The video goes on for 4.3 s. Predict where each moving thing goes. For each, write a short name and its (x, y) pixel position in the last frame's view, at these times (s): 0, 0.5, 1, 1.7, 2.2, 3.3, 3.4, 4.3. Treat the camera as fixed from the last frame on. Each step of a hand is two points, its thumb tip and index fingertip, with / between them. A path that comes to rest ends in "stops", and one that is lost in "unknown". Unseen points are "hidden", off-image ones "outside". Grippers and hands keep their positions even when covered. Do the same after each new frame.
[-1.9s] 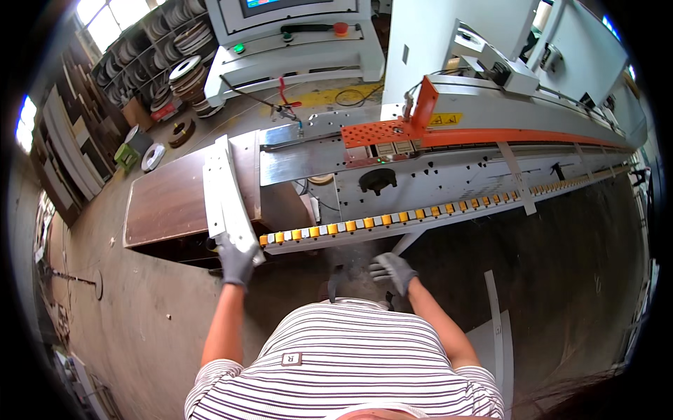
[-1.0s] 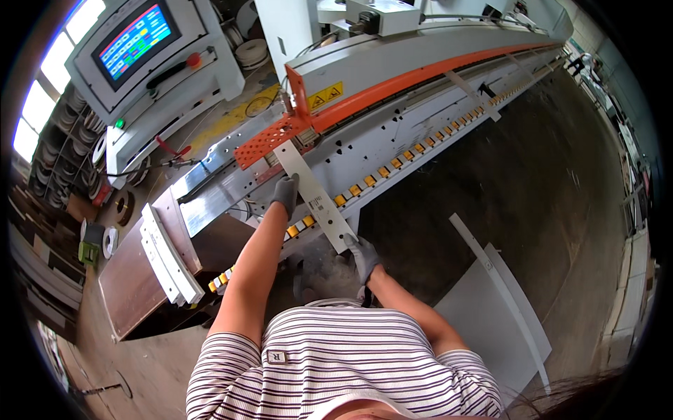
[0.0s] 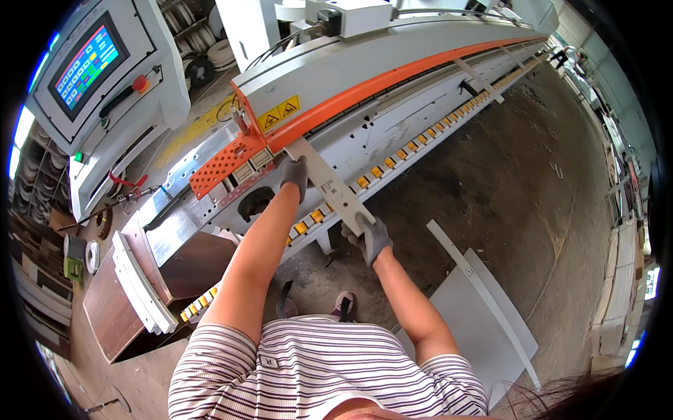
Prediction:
long white drilled board with label: (331, 187) (519, 60) stops
long white drilled board with label: (145, 281) (145, 281) (146, 288) (258, 246) (277, 219) (482, 86) stops
white drilled board with label: hidden hidden (150, 278) (150, 278) (150, 278) (150, 278) (150, 278) (240, 250)
left hand: (304, 156)/(310, 161) (228, 275)/(219, 260) (189, 314)/(171, 312) (242, 217)/(252, 219) (254, 187)/(267, 189) (314, 224)/(313, 207) (260, 253)/(254, 237) (234, 278)/(213, 265)
right hand: (360, 213)/(353, 214) (391, 282)/(385, 284) (291, 277)/(292, 278) (300, 284)/(297, 282) (307, 253)/(305, 257) (396, 251)/(392, 250) (394, 277)/(390, 280) (276, 295)/(275, 290)

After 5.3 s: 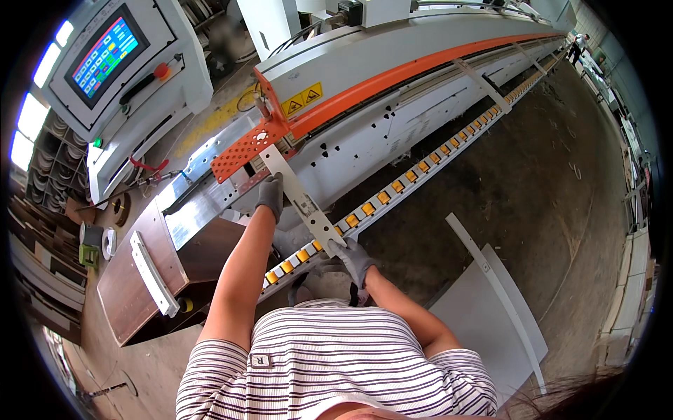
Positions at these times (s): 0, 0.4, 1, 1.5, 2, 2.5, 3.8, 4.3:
white drilled board with label: (303, 202) (303, 196) (281, 190) (310, 164) (529, 78) stops
short white board with label: (153, 273) (153, 273) (153, 273) (153, 273) (153, 273) (149, 278) (248, 206) (302, 166)
left hand: (279, 170)/(287, 173) (267, 169)/(275, 172) (276, 165)/(293, 170) (302, 147)/(318, 153) (288, 193)/(284, 183) (167, 289)/(158, 297) (243, 196)/(265, 197) (298, 155)/(315, 161)
right hand: (331, 242)/(330, 243) (310, 245)/(311, 217) (317, 244)/(317, 216) (345, 225)/(345, 194) (412, 237)/(424, 217) (354, 252)/(355, 238) (364, 268)/(363, 259) (391, 267)/(392, 259)

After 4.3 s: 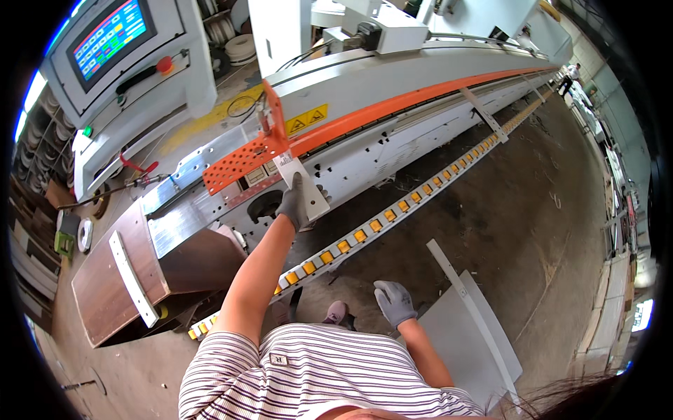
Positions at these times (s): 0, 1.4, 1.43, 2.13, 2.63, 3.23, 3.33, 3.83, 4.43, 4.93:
short white board with label: (302, 186) (414, 144) (414, 144) (414, 144) (414, 144) (414, 144) (414, 144) hidden hidden hidden
white drilled board: (133, 278) (172, 279) (183, 278) (265, 230) (275, 221) (321, 199) (335, 197) (374, 162) (374, 162) hidden
left hand: (296, 173)/(312, 181) (194, 287)/(193, 282) (207, 286)/(203, 279) (252, 210)/(264, 213) (259, 187)/(276, 192) (298, 169)/(297, 184) (310, 161)/(307, 176) (315, 234)/(318, 213) (320, 289)/(327, 272) (340, 381)/(335, 385)
right hand: (377, 293)/(378, 285) (272, 312)/(274, 305) (269, 313)/(273, 307) (294, 272)/(295, 280) (295, 259)/(298, 268) (345, 234)/(340, 244) (355, 227)/(350, 236) (352, 322)/(353, 321) (323, 393)/(316, 393) outside

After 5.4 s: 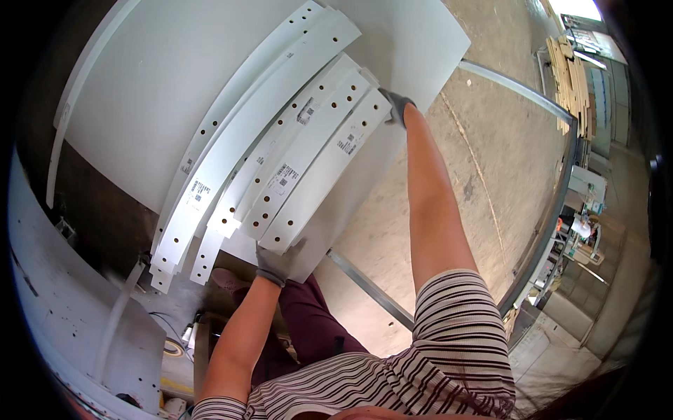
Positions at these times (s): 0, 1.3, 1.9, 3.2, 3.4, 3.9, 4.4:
bundle of white drilled boards: (321, 171) (281, 262) (271, 272) outside outside outside outside
left hand: (274, 233)/(283, 220) (221, 284)/(237, 278) (268, 279)/(271, 265) outside outside outside outside
right hand: (379, 88)/(376, 94) (334, 190)/(340, 182) (287, 286)/(255, 256) outside outside outside outside

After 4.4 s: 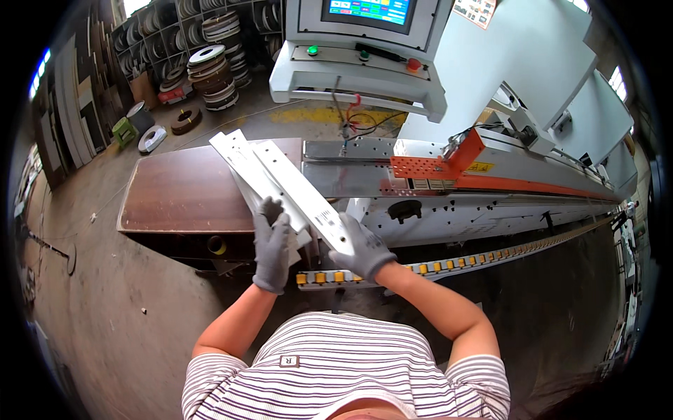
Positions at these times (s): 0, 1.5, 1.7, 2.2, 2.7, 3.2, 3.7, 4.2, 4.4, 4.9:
bundle of white drilled boards: (258, 189) (267, 194) (267, 194) (267, 194) (263, 191) (268, 187) (257, 191) (266, 200) stops
wide white drilled board with label: (303, 196) (536, 219) (535, 218) (594, 212) stops
narrow plain white board: hidden hidden hidden hidden hidden (342, 186) (352, 198) (440, 228) (447, 241) (487, 237)
left hand: (286, 216)/(277, 200) (425, 198)/(422, 207) (440, 199)/(435, 206) (467, 245)/(466, 236) (298, 224)/(306, 207) (309, 231)/(304, 210) (306, 232)/(300, 213) (351, 224)/(344, 210) (382, 223)/(383, 226) (422, 205)/(423, 212)
right hand: (335, 254)/(344, 215) (445, 276)/(436, 283) (460, 273)/(450, 280) (479, 283)/(471, 286) (410, 261)/(402, 267) (324, 223)/(326, 210) (341, 231)/(349, 207) (402, 278)/(413, 259) (409, 292)/(425, 275) (439, 274)/(428, 283)

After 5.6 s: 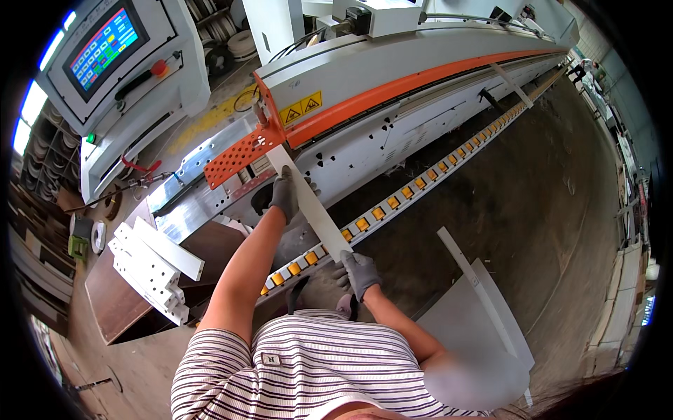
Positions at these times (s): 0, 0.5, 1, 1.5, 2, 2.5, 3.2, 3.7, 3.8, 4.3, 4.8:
narrow plain white board: (310, 205) (355, 181) (500, 95) stops
wide white drilled board with label: (168, 249) (168, 249) (168, 249) (178, 244) (262, 229) (281, 210) (341, 179) (321, 189) stops
white drilled board: hidden hidden hidden hidden hidden hidden hidden (140, 263) (140, 263) (139, 260) (233, 238)
left hand: (286, 166)/(300, 172) (338, 151)/(341, 155) (209, 292)/(211, 284) (189, 258)/(205, 253) (268, 206)/(277, 205) (275, 182)/(283, 187) (320, 148)/(325, 155) (290, 272)/(283, 246) (247, 290)/(238, 272) (187, 306)/(189, 295) (242, 223)/(254, 223)
right hand: (344, 250)/(339, 264) (383, 227)/(378, 235) (228, 281)/(219, 258) (227, 257)/(228, 262) (300, 264)/(300, 272) (308, 243)/(306, 250) (364, 207)/(359, 216) (308, 239)/(308, 240) (260, 256)/(263, 251) (179, 280)/(181, 255) (276, 283)/(282, 253)

